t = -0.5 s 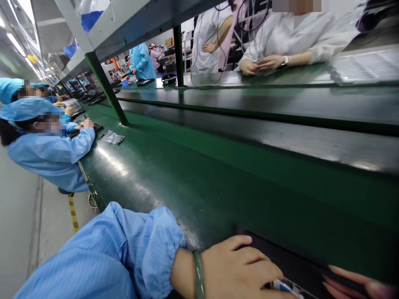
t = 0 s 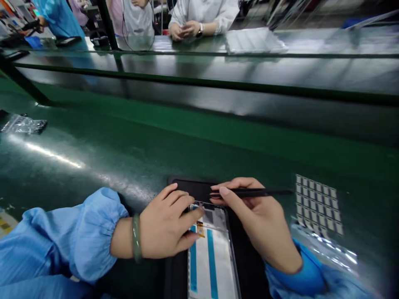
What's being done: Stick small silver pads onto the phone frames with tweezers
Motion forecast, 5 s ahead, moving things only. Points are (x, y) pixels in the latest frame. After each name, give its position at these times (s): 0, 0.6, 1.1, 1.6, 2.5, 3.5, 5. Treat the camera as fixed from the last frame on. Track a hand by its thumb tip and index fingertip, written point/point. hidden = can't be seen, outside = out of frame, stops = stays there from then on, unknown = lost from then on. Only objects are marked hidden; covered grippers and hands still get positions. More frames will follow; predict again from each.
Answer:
black tweezers: (249, 193) (240, 199) (240, 199) (240, 200) (238, 201) (243, 207) (240, 205)
right hand: (220, 184)/(226, 186) (211, 195)/(217, 197) (211, 196)/(216, 198) (211, 198)/(215, 198) stops

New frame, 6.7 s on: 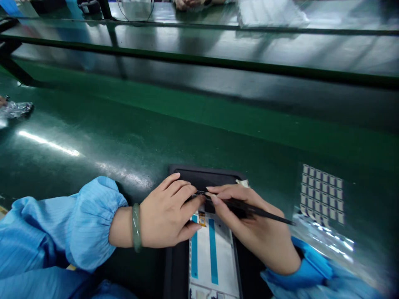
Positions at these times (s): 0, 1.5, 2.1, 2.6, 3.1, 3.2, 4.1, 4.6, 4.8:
black tweezers: (246, 207) (241, 193) (237, 189) (236, 188) (247, 190) (244, 191) (243, 188) (247, 187) (243, 185)
left hand: (202, 225)/(206, 198) (204, 230)/(206, 198) (205, 230)/(206, 198) (205, 230)/(206, 198) (205, 231)/(206, 197) (206, 233)/(207, 197) stops
right hand: (214, 198)/(218, 197) (215, 190)/(214, 187) (214, 188)/(212, 187) (212, 188)/(211, 187) (217, 189)/(219, 187) (215, 188)/(217, 186) stops

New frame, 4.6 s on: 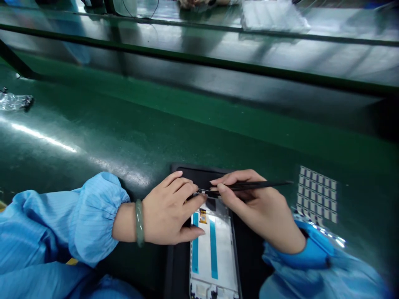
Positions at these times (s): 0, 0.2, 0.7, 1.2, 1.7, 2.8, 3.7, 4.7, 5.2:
black tweezers: (248, 186) (244, 184) (241, 186) (243, 188) (274, 181) outside outside hidden hidden
black tray with phone frame: (213, 239) (213, 239) (213, 239) (213, 239) (210, 223) (169, 94) (154, 87) stops
black tray with phone frame: hidden hidden hidden outside outside outside outside outside (256, 165)
left hand: (206, 232)/(207, 197) (206, 232)/(207, 198) (205, 232)/(206, 198) (203, 231)/(205, 198) outside/(265, 272) (169, 106)/(174, 100) (298, 261)/(315, 240) (257, 202)/(272, 182) (216, 148)/(219, 129)
right hand: (218, 184)/(220, 183) (216, 184)/(219, 183) (214, 184)/(216, 183) (215, 184)/(218, 184) (258, 182)/(249, 182) outside (350, 225)/(366, 233) outside (241, 208)/(230, 207)

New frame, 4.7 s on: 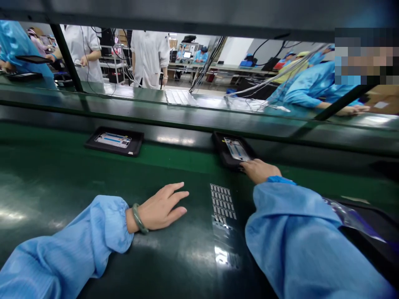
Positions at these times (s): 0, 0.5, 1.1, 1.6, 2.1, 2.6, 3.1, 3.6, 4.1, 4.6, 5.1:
black tweezers: hidden hidden (201, 196) (186, 204) (191, 214) (187, 217) (186, 217) (185, 226) (195, 218) (184, 208) (183, 209)
black tray with phone frame: (236, 150) (176, 184) (161, 248) (160, 258) stops
small silver pad: hidden hidden (175, 202) (159, 205) (159, 215) (155, 219) (155, 218) (154, 217) hidden hidden hidden
left hand: (184, 210)/(189, 194) (157, 178)/(158, 165) (142, 215)/(148, 195) (146, 233)/(149, 212) (145, 237)/(152, 230) (146, 237)/(152, 230) (146, 238)/(152, 230) (147, 239)/(155, 228) (149, 239)/(156, 227) stops
right hand: (237, 159)/(239, 159) (180, 221)/(174, 223) (214, 175)/(201, 188) (177, 202)/(183, 199) (177, 213)/(186, 211) (173, 215)/(181, 216) (171, 214)/(179, 216) (171, 226)/(175, 225) (179, 216)/(184, 214) (170, 209)/(177, 205) (170, 212)/(176, 208)

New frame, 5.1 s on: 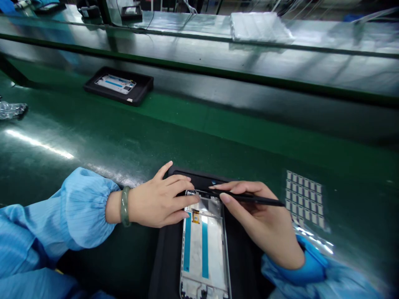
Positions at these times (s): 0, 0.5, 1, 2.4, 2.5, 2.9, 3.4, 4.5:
left hand: (189, 213)/(198, 201) (188, 213)/(199, 201) (188, 213)/(199, 201) (188, 212)/(200, 200) (188, 212)/(199, 201) (187, 213)/(199, 200) (186, 211)/(199, 200) (197, 228)/(203, 198)
right hand: (221, 194)/(232, 192) (223, 196)/(235, 194) (222, 197)/(232, 195) (220, 196)/(232, 194) (219, 194)/(229, 192) (219, 194)/(230, 192) (224, 195)/(234, 190) (271, 181)/(254, 184)

